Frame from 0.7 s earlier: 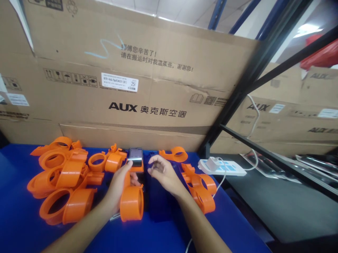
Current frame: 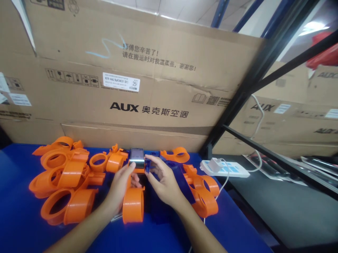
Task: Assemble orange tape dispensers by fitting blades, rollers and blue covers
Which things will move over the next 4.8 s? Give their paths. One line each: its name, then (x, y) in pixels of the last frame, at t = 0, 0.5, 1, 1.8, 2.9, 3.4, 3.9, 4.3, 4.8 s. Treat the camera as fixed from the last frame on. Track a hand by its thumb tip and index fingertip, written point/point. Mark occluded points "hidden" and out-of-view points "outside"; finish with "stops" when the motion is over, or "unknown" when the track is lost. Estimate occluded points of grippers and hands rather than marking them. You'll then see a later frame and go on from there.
orange tape dispenser: (133, 196) (134, 195) (133, 195) (132, 197) (133, 202) (134, 201) (134, 201) (133, 203) (134, 212)
small blue end cap: (147, 167) (146, 166) (146, 167) (144, 171) (147, 174) (146, 173) (144, 172) (146, 173) (150, 182)
left hand: (136, 163)/(136, 173) (135, 163)/(135, 171) (141, 166)/(138, 165) (142, 168)/(141, 166) (143, 171)/(143, 169) (143, 170)/(141, 171) (142, 170)/(140, 171) (144, 174)/(137, 159) (150, 184)/(139, 159)
right hand: (148, 170)/(146, 154) (147, 170)/(143, 155) (147, 172)/(144, 157) (144, 173)/(146, 176) (149, 177)/(148, 169) (149, 177)/(146, 171) (147, 177)/(146, 176) (149, 169)/(146, 160) (151, 177)/(141, 163)

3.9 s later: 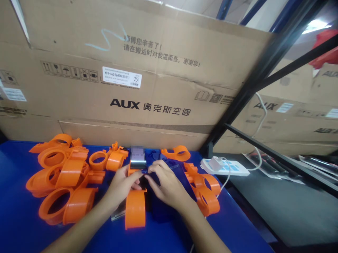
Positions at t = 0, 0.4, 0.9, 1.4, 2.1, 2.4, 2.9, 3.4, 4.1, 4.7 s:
orange tape dispenser: (135, 201) (134, 203) (135, 212) (138, 206) (143, 205) (143, 213) (142, 202) (135, 189) (142, 210) (138, 199)
small blue end cap: (145, 171) (148, 172) (153, 181) (149, 174) (150, 174) (147, 177) (142, 169) (127, 158) (139, 171) (129, 164)
flat blue cover plate: hidden hidden hidden hidden hidden hidden hidden (163, 173) (167, 166) (150, 165)
left hand: (143, 169)/(141, 170) (145, 173)/(138, 158) (152, 184)/(140, 157) (151, 176)/(149, 163) (150, 176)/(151, 171) (149, 177)/(151, 176) (141, 165)/(144, 165) (129, 156)/(137, 160) (141, 167)/(151, 171) (130, 160)/(147, 164)
right hand: (149, 177)/(148, 176) (151, 169)/(148, 158) (153, 177)/(143, 162) (152, 165)/(149, 161) (152, 165)/(153, 158) (148, 169)/(153, 162) (157, 161)/(151, 158) (163, 177)/(162, 170) (165, 162)/(164, 161) (150, 169)/(147, 159)

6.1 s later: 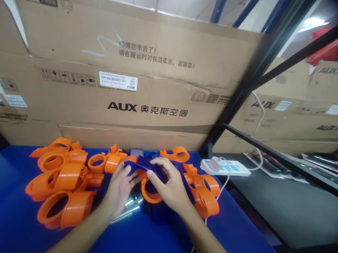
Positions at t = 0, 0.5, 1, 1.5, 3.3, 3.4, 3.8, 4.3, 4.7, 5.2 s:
orange tape dispenser: (145, 182) (145, 180) (138, 165) (137, 165) (149, 171) (149, 172) (144, 172) (121, 151) (92, 156) (96, 163)
orange tape dispenser: (98, 163) (98, 163) (98, 163) (98, 163) (98, 163) (98, 163) (99, 163) (89, 136) (76, 133) (88, 137)
small blue end cap: (128, 167) (127, 169) hidden hidden (140, 146) (140, 147) (135, 149) (125, 134) hidden hidden
flat blue cover plate: (148, 166) (149, 167) (144, 175) (143, 175) hidden hidden hidden hidden hidden (92, 166)
left hand: (131, 165)/(133, 161) (128, 166)/(129, 160) (132, 167)/(126, 156) (132, 166)/(125, 156) (103, 160)/(98, 154) unknown
right hand: (150, 169)/(151, 163) (148, 172)/(151, 159) (143, 184)/(146, 164) (142, 185)/(146, 164) (156, 163)/(152, 157) (155, 163)/(151, 158) (153, 164)/(147, 161) (127, 145)/(125, 144) (91, 150)/(100, 151) (98, 158)/(102, 156)

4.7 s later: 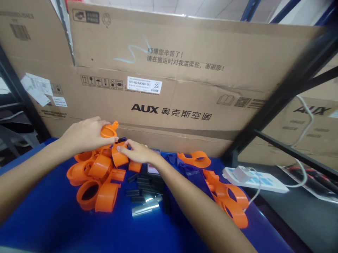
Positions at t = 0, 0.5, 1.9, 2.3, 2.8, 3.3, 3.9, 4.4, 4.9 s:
orange tape dispenser: (120, 153) (121, 160) (126, 157) stops
orange tape dispenser: (108, 132) (118, 136) (154, 172) (148, 183) (148, 183) (149, 185) (156, 194) stops
metal cutter blade: hidden hidden hidden (157, 205) (156, 204) (168, 184) (173, 161) (172, 163) (167, 159)
left hand: (117, 136)/(109, 123) (126, 143)/(122, 127) (153, 164)/(149, 154) (146, 160)/(143, 167) (146, 160)/(143, 167) (148, 162)/(145, 164) (154, 165)/(151, 166) unknown
right hand: (118, 148)/(124, 150) (122, 155)/(124, 154) (173, 163)/(169, 161) (163, 202)/(163, 204) (162, 205)/(161, 208) (172, 176)/(172, 179) (179, 163)/(179, 159) (177, 164)/(177, 161) (177, 163)/(175, 159)

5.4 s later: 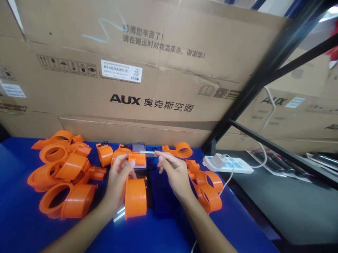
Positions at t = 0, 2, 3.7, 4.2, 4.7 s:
orange tape dispenser: (136, 189) (128, 185) (132, 192) (132, 191) (138, 192)
metal cutter blade: (147, 152) (134, 150) (139, 154) stops
black roller: hidden (148, 168) (139, 158) stops
left hand: (133, 159)/(132, 157) (129, 157)/(127, 159) (135, 160)/(131, 165) (135, 159)/(131, 164) (135, 163)/(134, 162)
right hand: (160, 156)/(155, 153) (150, 171)/(152, 169) (148, 172)/(148, 167) (153, 165)/(153, 164) (155, 163)/(156, 159)

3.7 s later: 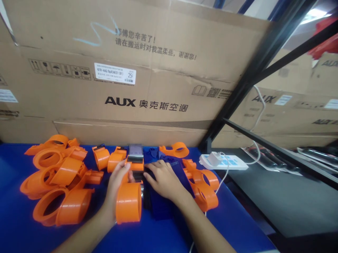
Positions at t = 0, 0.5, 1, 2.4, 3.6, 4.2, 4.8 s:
orange tape dispenser: (129, 194) (129, 193) (135, 194) (141, 205) (140, 201) (138, 209) (137, 217)
metal cutter blade: (136, 156) (135, 156) (136, 156) (133, 164) (128, 161) hidden hidden
black roller: (136, 160) (135, 160) (136, 160) (134, 169) (129, 166) (134, 168) hidden
small blue end cap: hidden hidden (155, 164) (146, 168) (138, 163) (145, 169) (145, 177)
left hand: (131, 161)/(128, 167) (131, 161)/(127, 166) (131, 165)/(131, 164) (141, 170)/(136, 161) (138, 167)/(135, 159) (143, 172)/(137, 157) (148, 181)/(142, 158)
right hand: (145, 173)/(145, 168) (150, 166)/(150, 165) (151, 164)/(152, 159) (150, 166)/(147, 165) (147, 171)/(138, 160) (150, 164)/(146, 155) (149, 165)/(143, 162)

